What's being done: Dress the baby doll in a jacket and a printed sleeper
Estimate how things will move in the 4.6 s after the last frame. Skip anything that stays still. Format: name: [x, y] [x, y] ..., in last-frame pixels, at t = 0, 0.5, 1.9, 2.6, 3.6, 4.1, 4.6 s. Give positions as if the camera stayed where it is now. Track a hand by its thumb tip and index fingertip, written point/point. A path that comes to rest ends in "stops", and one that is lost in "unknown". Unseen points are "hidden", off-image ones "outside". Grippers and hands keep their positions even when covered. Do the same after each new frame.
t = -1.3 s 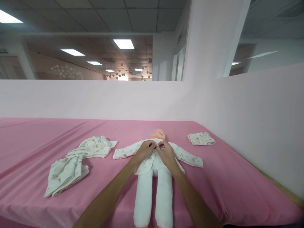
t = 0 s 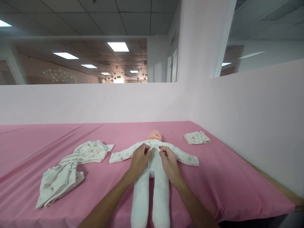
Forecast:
baby doll: [152, 168] [152, 168] [152, 168] [152, 168] [152, 168] [153, 169] [157, 160]
white printed baby jacket: [154, 148] [153, 150] [153, 152] [153, 153] [153, 155] [153, 155] [153, 146]
left hand: [150, 150]/[150, 152] [149, 154]/[150, 156] [149, 159]/[152, 162] [151, 159]/[152, 161] [148, 152]/[149, 153] [140, 151]/[142, 158] [144, 142]/[146, 147]
right hand: [161, 151]/[159, 152] [158, 153]/[157, 156] [155, 159]/[153, 160] [153, 159]/[148, 159] [159, 159]/[158, 152] [165, 151]/[165, 154] [163, 143]/[162, 143]

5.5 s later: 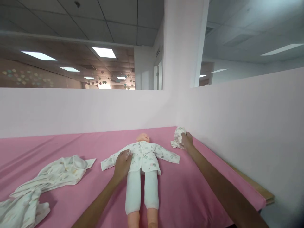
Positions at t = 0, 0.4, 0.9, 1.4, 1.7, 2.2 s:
white printed baby pants: [179, 138] [179, 130] [151, 174] [165, 173] [172, 188] [151, 214]
left hand: [132, 152]/[130, 150] [168, 149]/[165, 144] [131, 147]/[125, 140] [143, 160]/[141, 160] [130, 136]/[125, 134] [158, 142]/[150, 127]
right hand: [182, 133]/[181, 133] [204, 77]/[201, 78] [184, 136]/[185, 125] [178, 130]/[181, 139] [176, 129]/[172, 118] [158, 158]/[167, 167]

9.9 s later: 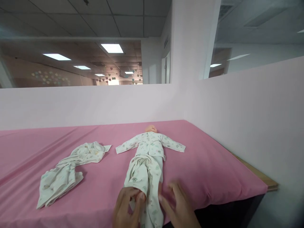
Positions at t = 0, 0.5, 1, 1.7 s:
white printed baby pants: [145, 182] [147, 178] [157, 166] [159, 181]
left hand: [143, 192]/[140, 191] [148, 193]/[149, 178] [140, 188]/[137, 177] [162, 167]/[155, 163]

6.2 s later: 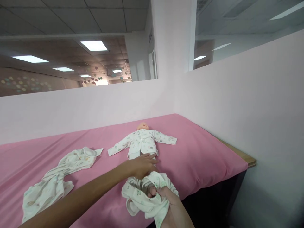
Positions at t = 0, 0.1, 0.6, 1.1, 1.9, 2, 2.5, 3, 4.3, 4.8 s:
white printed baby pants: [149, 196] [149, 197] [154, 195] [153, 189] [154, 176] [153, 175] [158, 176] [154, 180] [150, 173] [144, 178]
left hand: [146, 175]/[158, 175] [147, 175]/[159, 175] [154, 164]/[159, 156] [156, 170]/[164, 168] [160, 197]/[158, 175] [158, 195]/[158, 176] [151, 177]/[152, 183] [144, 176]/[148, 179] [144, 176]/[148, 163] [130, 177]/[129, 177]
right hand: [156, 186]/[156, 193] [158, 183]/[159, 196] [169, 185]/[164, 181] [163, 184]/[162, 174] [157, 168]/[153, 168] [156, 170]/[153, 171] [152, 173]/[155, 163] [156, 193]/[150, 184] [158, 174]/[156, 162] [148, 156]/[147, 159]

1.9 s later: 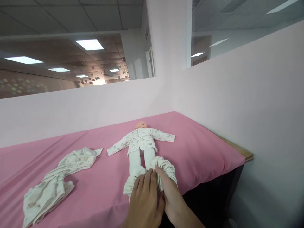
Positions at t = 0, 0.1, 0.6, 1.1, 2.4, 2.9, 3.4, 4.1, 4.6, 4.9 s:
white printed baby pants: [153, 172] [153, 171] [157, 173] [154, 176] [150, 170] [144, 175] [142, 169] [147, 168] [143, 165] [143, 163]
left hand: [159, 193]/[158, 171] [158, 190]/[158, 173] [150, 173]/[152, 179] [143, 173]/[148, 176] [143, 173]/[147, 160] [130, 175]/[129, 175] [130, 152]/[130, 150] [130, 174]/[132, 172] [123, 153]/[122, 157] [126, 151]/[126, 153]
right hand: [156, 165]/[153, 165] [155, 167]/[153, 168] [151, 170]/[154, 160] [155, 189]/[149, 180] [157, 171]/[156, 159] [147, 154]/[147, 156] [138, 152]/[142, 154] [157, 149]/[158, 152] [158, 152]/[160, 154] [156, 144]/[156, 146]

